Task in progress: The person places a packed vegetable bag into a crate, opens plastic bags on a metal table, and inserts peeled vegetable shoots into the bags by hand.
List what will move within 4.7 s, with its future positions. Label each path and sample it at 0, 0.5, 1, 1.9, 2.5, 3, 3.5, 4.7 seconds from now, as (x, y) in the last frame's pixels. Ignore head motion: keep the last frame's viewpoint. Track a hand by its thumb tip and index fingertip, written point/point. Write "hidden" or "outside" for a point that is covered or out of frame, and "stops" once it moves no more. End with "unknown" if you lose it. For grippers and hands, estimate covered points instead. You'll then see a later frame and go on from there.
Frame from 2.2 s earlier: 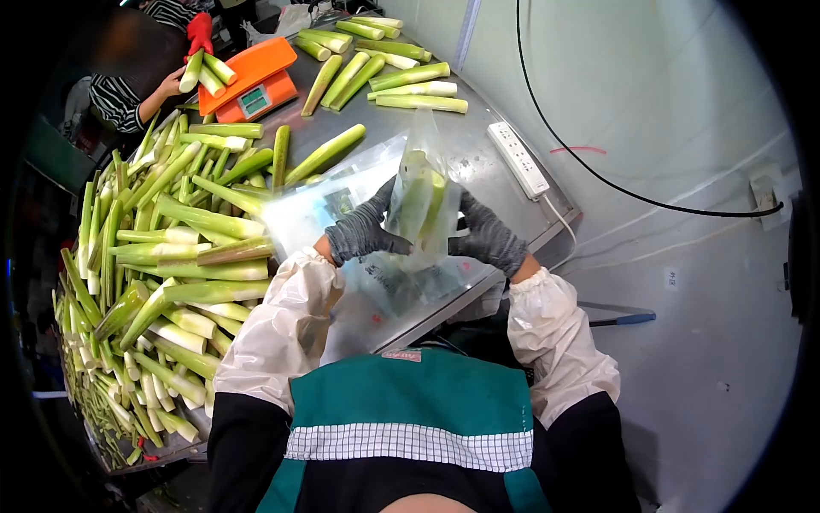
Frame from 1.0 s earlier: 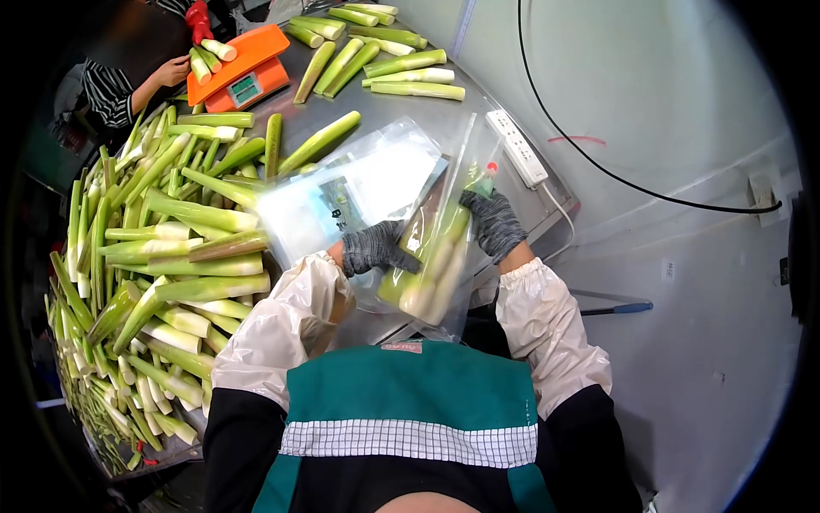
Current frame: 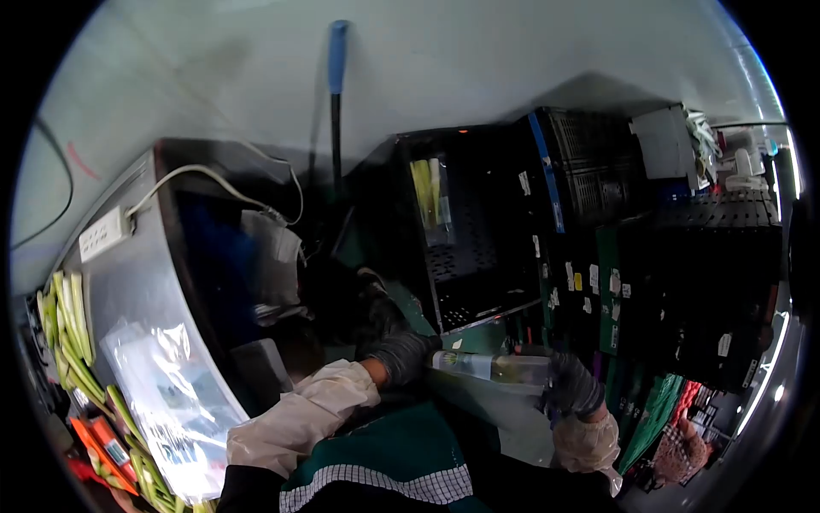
clear bag packed with shoots: (493, 372) (477, 339) (519, 249) (464, 199) (467, 200) hidden hidden hidden
stack of clear plastic bags: (167, 410) (167, 410) (167, 410) (167, 410) (167, 410) (167, 410) (193, 422) (189, 434)
left hand: (426, 365)/(436, 349) (431, 339)/(441, 336) (381, 262)/(377, 252) (352, 319)/(350, 315) (357, 318)/(356, 309) (289, 357)/(278, 333) (253, 494)/(257, 491) (239, 472)/(234, 472)
right hand: (528, 401)/(519, 353) (505, 374)/(503, 352) (538, 263)/(539, 251) (482, 234)/(488, 234) (469, 239)/(473, 236) (331, 254)/(330, 242) (247, 469)/(200, 447) (231, 483)/(222, 464)

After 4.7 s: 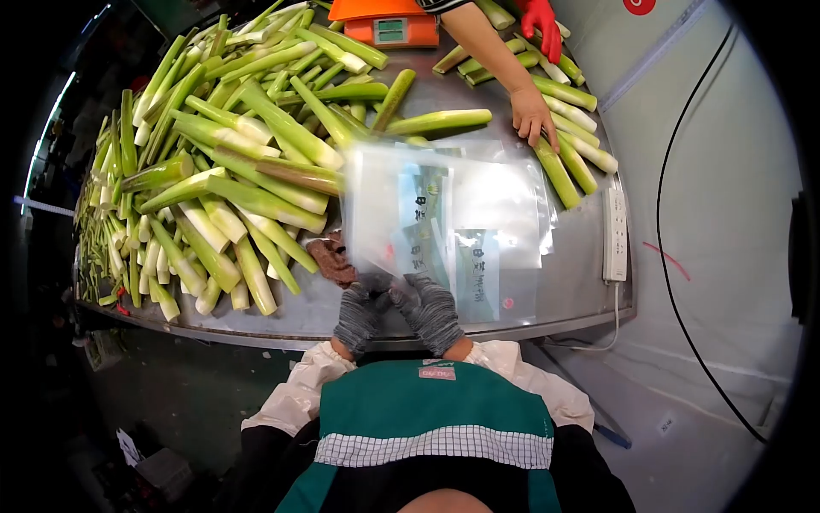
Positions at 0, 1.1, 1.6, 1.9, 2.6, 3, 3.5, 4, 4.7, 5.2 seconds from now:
clear plastic bag with blue label: (493, 244) (493, 244) (493, 244) (493, 244) (453, 261) (530, 291) (522, 297) (528, 289) (524, 282) (521, 299)
stack of clear plastic bags: (423, 215) (427, 220) (428, 223) (428, 221) (426, 226) (433, 228) (444, 211) stops
left hand: (393, 294)/(392, 285) (374, 287)/(381, 288) (378, 269)/(376, 275) (353, 263)/(354, 265) (353, 273)/(361, 266) (401, 251)/(397, 233) (546, 319)/(519, 299) (519, 303)/(512, 302) (520, 316)/(508, 309) (523, 309)/(520, 311)
right hand: (393, 291)/(408, 277) (419, 301)/(421, 283) (448, 274)/(447, 267) (550, 278)/(552, 273) (511, 301)/(510, 301) (582, 335)/(580, 339) (534, 322)/(541, 329) (509, 329)/(524, 319) (529, 314)/(525, 314) (539, 308)/(526, 307)

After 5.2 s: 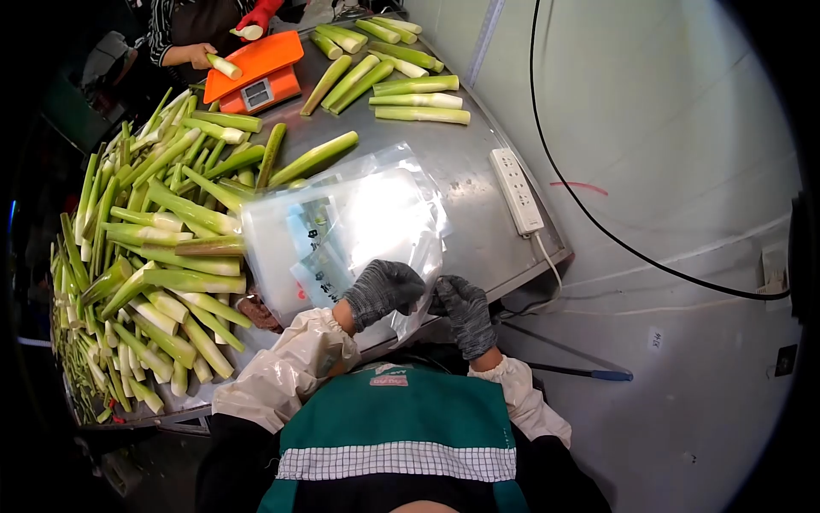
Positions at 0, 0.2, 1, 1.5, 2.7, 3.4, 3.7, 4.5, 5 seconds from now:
clear plastic bag with blue label: (416, 282) (412, 287) (253, 102) (308, 146) (302, 147) (350, 202) (364, 205) (346, 215) (349, 209)
bunch of three peeled shoots: (418, 100) (418, 100) (418, 100) (416, 99) (469, 108) (482, 253) (471, 253) (451, 248) (446, 247)
left hand: (421, 291)/(421, 294) (432, 300)/(426, 300) (253, 190)/(253, 173) (371, 219)/(368, 217) (368, 188)/(362, 186) (406, 234)/(405, 227) (405, 252)/(410, 230) (399, 272)/(393, 272) (398, 274)/(392, 271)
right hand: (439, 283)/(431, 288) (433, 283)/(437, 288) (373, 225)/(363, 204) (406, 108)/(383, 81) (467, 70)/(479, 53) (523, 230)/(525, 214) (515, 238)/(512, 224) (495, 245)/(496, 231) (488, 248)/(484, 235)

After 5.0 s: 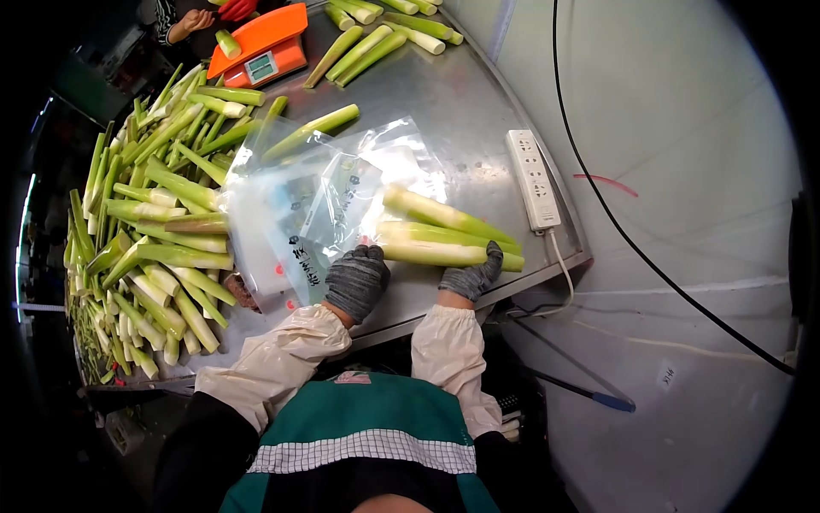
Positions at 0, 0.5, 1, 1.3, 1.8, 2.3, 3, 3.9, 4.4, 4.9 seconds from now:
clear plastic bag with blue label: (320, 192) (302, 197) (297, 183) (298, 173) (309, 157) (312, 147) (301, 160) (303, 178) (291, 175) (307, 178)
bunch of three peeled shoots: (446, 236) (416, 243) (380, 258) (375, 261) (354, 257) (345, 250) (348, 246) (336, 274) (323, 253) (343, 256)
left hand: (380, 265)/(374, 261) (364, 268)/(359, 265) (343, 242)/(362, 249) (343, 247)/(354, 251) (329, 252)/(328, 241) (332, 241)/(327, 226) (325, 242)/(324, 243) (325, 271)/(336, 267) (328, 274)/(325, 265) (335, 285)/(335, 276)
right hand: (488, 245)/(488, 228) (465, 265)/(464, 253) (461, 311)/(437, 271) (426, 285)/(425, 269) (390, 296)/(389, 285) (389, 290)/(383, 290) (392, 289)/(388, 282) (381, 286)/(386, 294) (369, 258)/(365, 246) (386, 200)/(384, 188)

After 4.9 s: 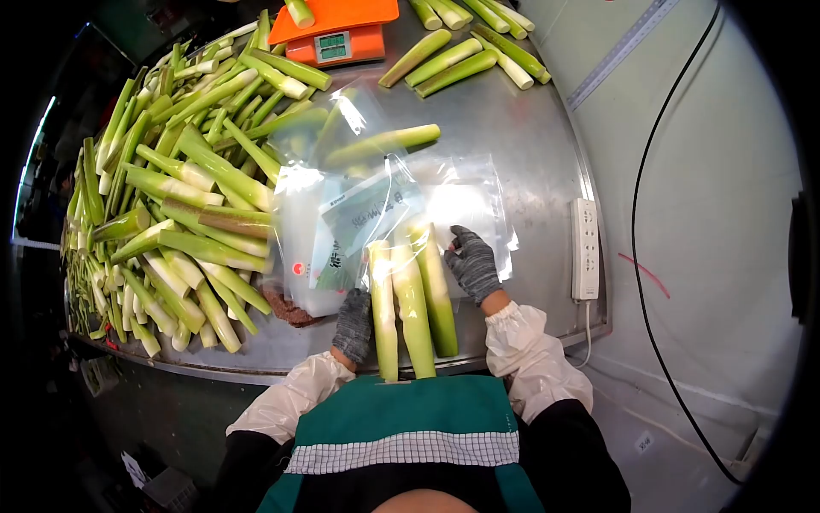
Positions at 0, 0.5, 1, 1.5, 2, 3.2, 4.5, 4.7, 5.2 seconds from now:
clear plastic bag with blue label: (369, 192) (387, 195) (385, 204) (383, 225) (396, 314) (409, 322) (440, 348) (450, 308) (468, 285)
bunch of three peeled shoots: (410, 301) (414, 305) (413, 300) (393, 293) (366, 370) (377, 356) (438, 261) (493, 217) (459, 270)
left hand: (380, 312)/(381, 302) (402, 321)/(398, 305) (390, 283)/(405, 280) (364, 279)/(387, 274) (386, 367)/(396, 372) (366, 347)/(363, 332) (373, 266)/(374, 262) (372, 230)/(382, 232) (385, 246)/(397, 237)
right hand: (454, 243)/(454, 229) (452, 271)/(454, 277) (447, 251)/(446, 245) (446, 262)/(445, 268) (477, 334)/(470, 341) (434, 364)/(430, 352) (544, 361)/(548, 348) (543, 320)/(549, 309) (551, 311)/(563, 306)

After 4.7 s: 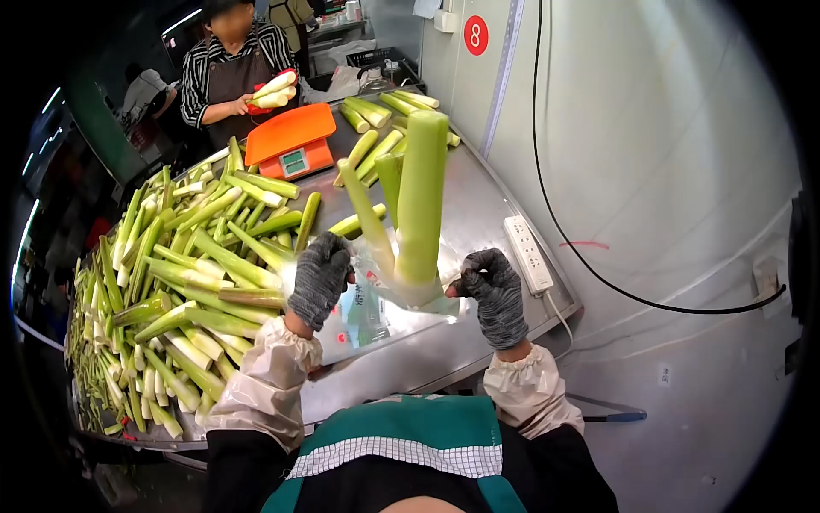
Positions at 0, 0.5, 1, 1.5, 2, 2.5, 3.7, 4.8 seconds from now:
clear plastic bag with blue label: (404, 282) (409, 263) (400, 260) (398, 265) (398, 263) (408, 277) (396, 278) (396, 283)
bunch of three peeled shoots: (407, 218) (400, 256) (405, 245) (410, 258) (403, 260) (412, 276) (395, 274) (394, 283)
left hand: (346, 249)/(352, 250) (355, 256)/(360, 247) (335, 251)/(342, 241) (342, 262)/(345, 248) (339, 258)/(337, 247) (381, 286)/(374, 264) (407, 312)/(380, 264) (399, 309)/(359, 258)
right hand: (465, 268)/(470, 263) (471, 263)/(478, 258) (477, 252)/(483, 245) (480, 248)/(485, 241) (469, 252)/(474, 245) (462, 262)/(478, 236) (418, 274)/(408, 251) (418, 279)/(420, 271)

